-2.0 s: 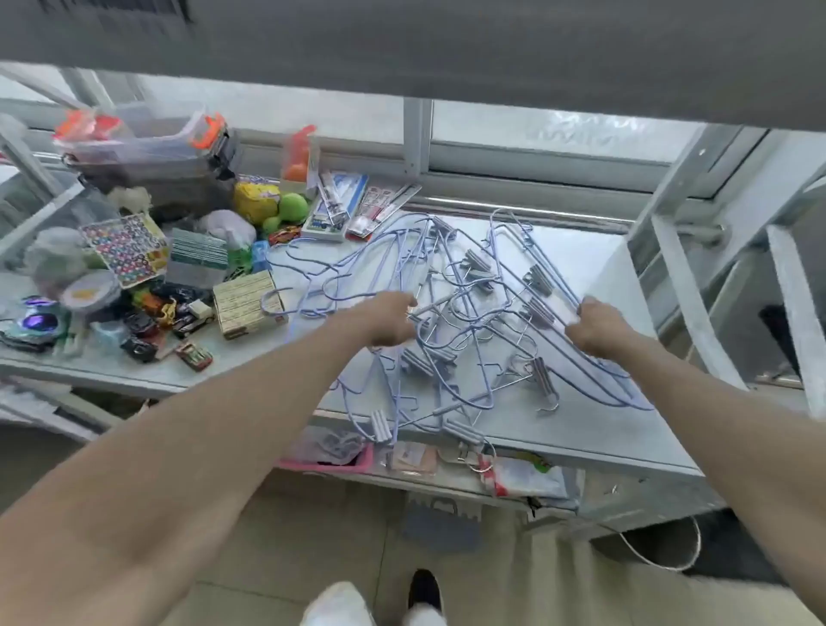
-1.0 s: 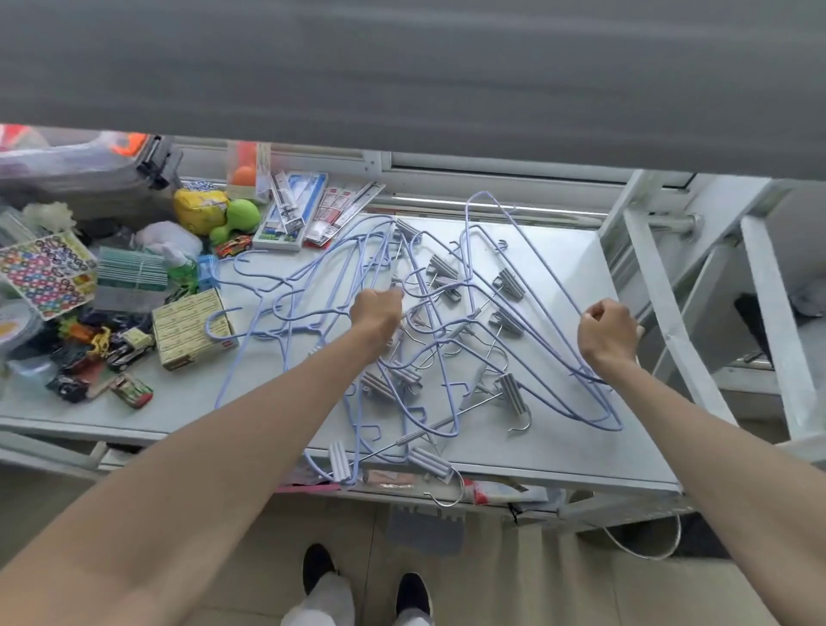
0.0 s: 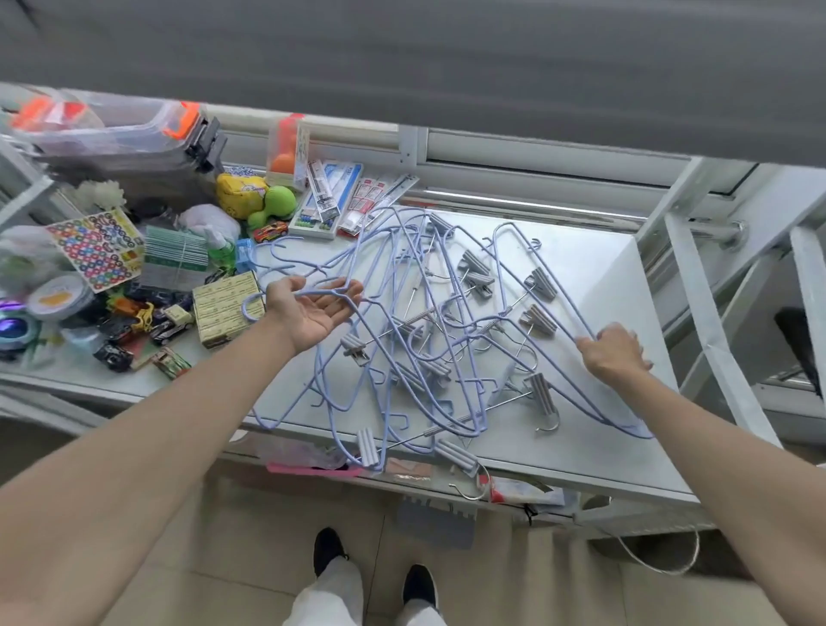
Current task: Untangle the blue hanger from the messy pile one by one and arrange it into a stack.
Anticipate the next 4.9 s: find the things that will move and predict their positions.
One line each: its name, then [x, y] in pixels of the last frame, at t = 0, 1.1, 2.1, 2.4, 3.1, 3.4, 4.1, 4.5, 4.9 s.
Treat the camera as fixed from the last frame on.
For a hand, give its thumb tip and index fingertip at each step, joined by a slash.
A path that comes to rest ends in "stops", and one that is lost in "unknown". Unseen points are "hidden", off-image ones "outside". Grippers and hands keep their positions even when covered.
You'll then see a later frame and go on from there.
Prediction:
stack of blue hangers: [410, 323] [414, 326] [413, 327] [409, 329] [363, 337] [373, 336] [404, 322] [393, 330] [389, 325]
blue wire hanger: [549, 329] [546, 300] hidden hidden hidden hidden hidden hidden hidden
blue wire hanger: hidden [531, 330] [531, 330] [531, 330] [525, 327] [527, 313] hidden hidden hidden
left hand: [309, 281]/[349, 282] [260, 257]/[359, 296] [291, 287]/[287, 283] [282, 293]/[268, 294] [222, 291]/[207, 294] [231, 296]/[219, 301] [273, 288]/[286, 276] [266, 296]/[286, 282] [267, 296]/[278, 289]
right hand: [582, 336]/[599, 342] [586, 309]/[568, 313] [467, 314]/[463, 324] [530, 320]/[549, 311] [504, 348]/[549, 309] [509, 326]/[555, 300] [376, 310]/[438, 285] [360, 319]/[435, 295] [353, 323]/[430, 298]

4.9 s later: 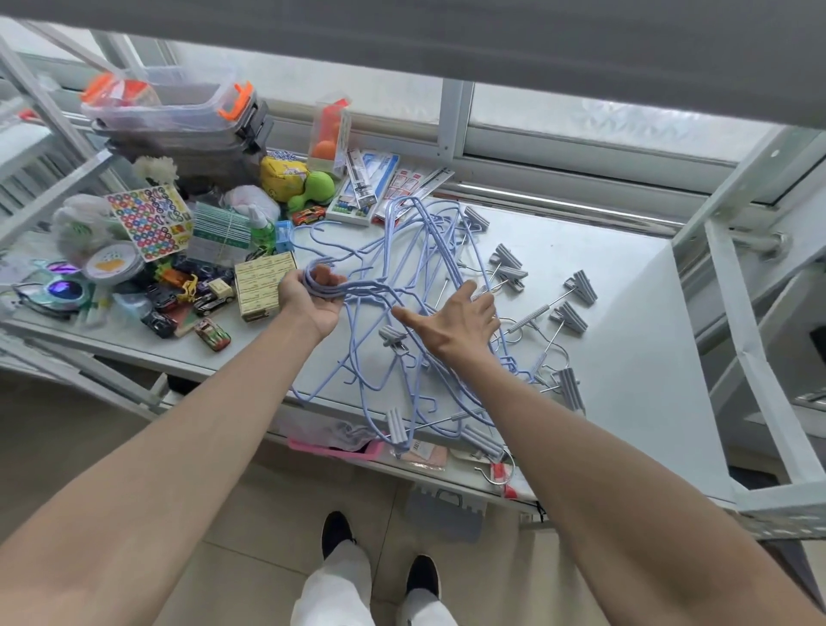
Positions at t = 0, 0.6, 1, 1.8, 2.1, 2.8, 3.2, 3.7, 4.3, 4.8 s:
stack of blue hangers: [426, 310] [399, 302] [349, 304] [343, 303] [354, 308] [367, 312] [362, 314] [353, 317] [348, 324] [309, 316]
blue wire hanger: hidden [445, 314] [443, 314] [461, 304] [502, 269] [380, 292] hidden hidden hidden hidden
metal clip hanger: [452, 306] [452, 306] [452, 306] [452, 306] [452, 306] [452, 306] [452, 306] [452, 306] [453, 316] [492, 316]
left hand: [310, 274]/[323, 267] [275, 252]/[253, 252] [201, 275]/[180, 279] [190, 294]/[173, 298] [209, 292]/[191, 298] [231, 274]/[243, 266] [231, 276]/[231, 273] [210, 281]/[191, 287] [206, 290]/[183, 300] [151, 284]/[120, 292]
right hand: [392, 305]/[466, 287] [469, 304]/[516, 298] [421, 327]/[493, 290] [436, 307]/[484, 281] [473, 290]/[525, 271] [351, 298]/[412, 268] [346, 313]/[395, 288] [426, 313]/[414, 291] [437, 310]/[437, 309] [460, 324]/[451, 324]

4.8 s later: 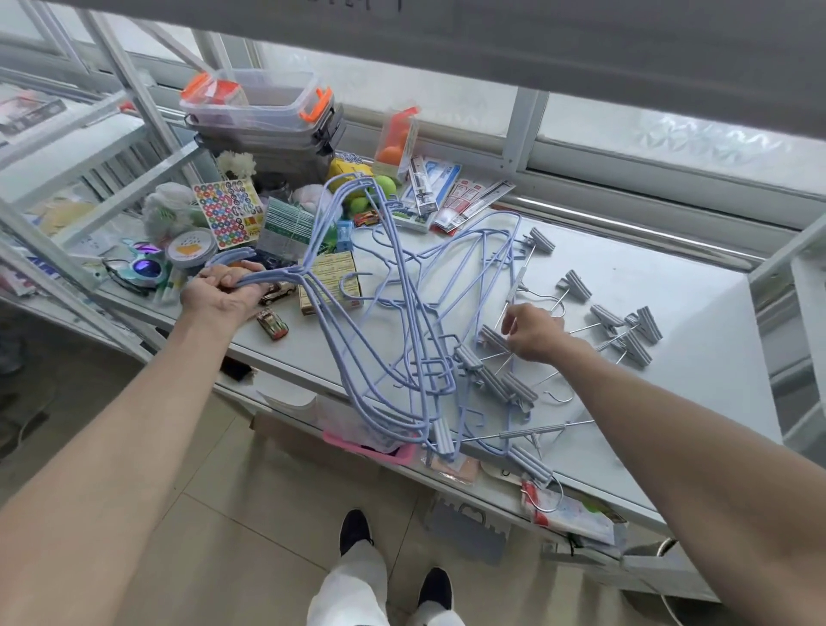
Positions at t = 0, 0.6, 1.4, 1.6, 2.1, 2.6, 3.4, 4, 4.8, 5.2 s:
stack of blue hangers: [368, 316] [351, 312] [349, 318] [354, 318] [379, 327] [420, 341] [426, 341] [428, 350] [447, 388] [443, 390]
blue wire hanger: [445, 316] [440, 305] [452, 300] [463, 293] [502, 260] [548, 256] hidden hidden hidden hidden
left hand: [229, 271]/[204, 277] [210, 277]/[189, 282] [208, 288]/[190, 285] [217, 288]/[199, 282] [251, 289]/[233, 288] [289, 289]/[286, 295] [290, 274]/[300, 276] [294, 296]/[287, 296] [320, 301]/[316, 316] [316, 320]/[310, 329]
right hand: [515, 340]/[504, 339] [444, 302]/[456, 308] [480, 313]/[483, 312] [479, 307]/[474, 318] [529, 281]/[521, 275] [578, 300]/[557, 290] [475, 339]/[467, 346] [504, 299]/[500, 272] [515, 299]/[536, 259] [489, 307]/[487, 259]

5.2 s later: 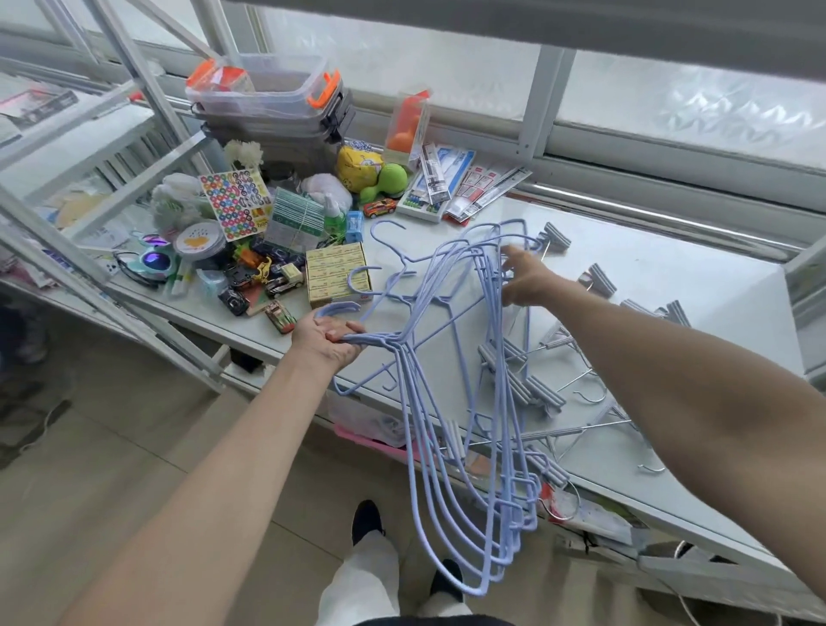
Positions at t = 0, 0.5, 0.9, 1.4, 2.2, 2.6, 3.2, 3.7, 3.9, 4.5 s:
stack of blue hangers: [454, 387] [454, 381] [455, 380] [456, 375] [457, 375] [414, 352] [368, 351] [374, 341] [375, 341] [365, 337]
blue wire hanger: [429, 297] [429, 297] [429, 297] [429, 297] [429, 297] [429, 297] [459, 295] [498, 314] [497, 312] [505, 285]
left hand: [323, 315]/[316, 324] [324, 319]/[319, 323] [321, 321]/[319, 324] [331, 311]/[326, 321] [321, 316]/[318, 324] [274, 289]/[261, 295] [223, 289]/[206, 290] [220, 286]/[213, 286] [224, 289]/[214, 289] [213, 289]/[199, 293]
right hand: [503, 301]/[501, 250] [499, 296]/[492, 252] [498, 290]/[494, 261] [499, 286]/[500, 270] [500, 275]/[501, 265] [495, 284]/[500, 307] [496, 283]/[494, 280] [550, 282]/[557, 284] [551, 287]/[551, 285] [546, 262]/[532, 260]

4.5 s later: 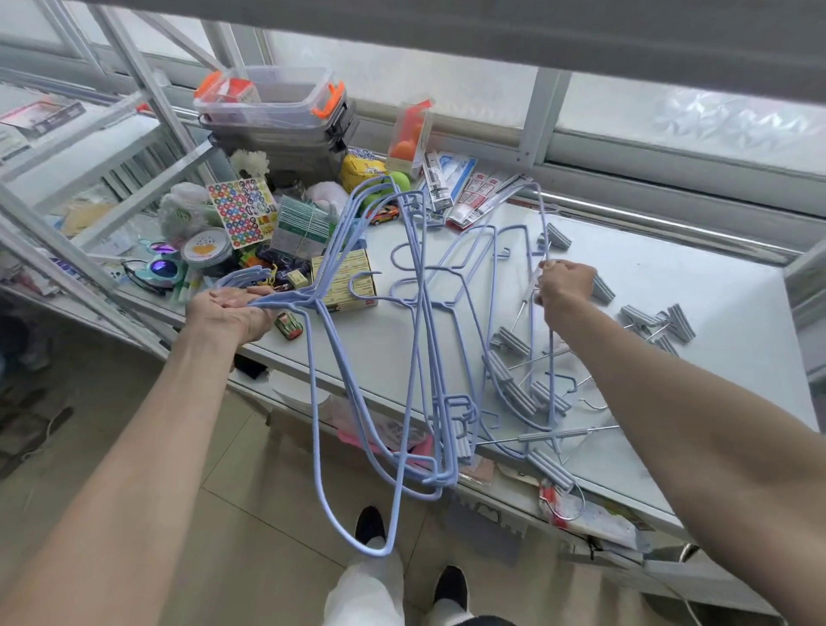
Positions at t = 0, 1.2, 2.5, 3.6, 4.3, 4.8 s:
stack of blue hangers: [372, 342] [423, 349] [415, 377] [396, 360] [381, 361] [371, 351]
blue wire hanger: [452, 330] [452, 330] [452, 330] [452, 330] [457, 322] [478, 276]
left hand: [223, 296]/[211, 300] [295, 282]/[296, 294] [278, 313]/[276, 330] [266, 291]/[260, 296] [242, 303]/[235, 304] [218, 297]/[220, 302]
right hand: [549, 267]/[536, 266] [465, 310]/[456, 320] [466, 293]/[462, 274] [498, 283]/[508, 272] [490, 293]/[491, 292] [525, 267]/[517, 269]

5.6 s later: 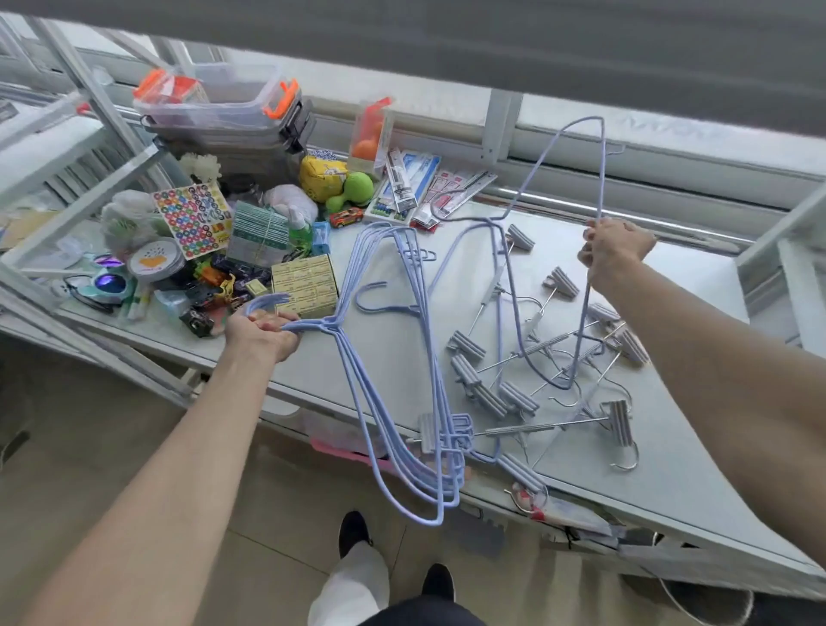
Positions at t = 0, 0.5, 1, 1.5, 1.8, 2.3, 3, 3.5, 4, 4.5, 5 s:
stack of blue hangers: [394, 361] [403, 355] [403, 352] [394, 356] [395, 377] [376, 381] [374, 383] [348, 347] [352, 335] [363, 346] [390, 344]
blue wire hanger: [552, 245] [424, 310] hidden hidden hidden hidden hidden hidden hidden hidden hidden
blue wire hanger: [465, 336] [465, 336] [465, 336] [465, 336] [465, 336] [465, 336] [465, 336] [464, 325] [483, 298] [490, 292] [450, 315]
left hand: [262, 312]/[251, 317] [267, 302]/[263, 317] [266, 299]/[268, 308] [263, 315]/[267, 310] [253, 313]/[238, 320] [242, 312]/[233, 321] [250, 315]/[229, 331] [194, 313]/[184, 316] [203, 312]/[201, 310] [222, 313]/[232, 307] [256, 295]/[260, 310]
right hand: [598, 232]/[592, 224] [457, 287]/[446, 283] [436, 305]/[432, 312] [454, 279]/[457, 267] [435, 274]/[433, 237] [431, 296]/[433, 280] [437, 285]/[438, 277] [423, 309]/[423, 315] [446, 284]/[447, 275] [455, 264]/[457, 271] [407, 298]/[415, 309]

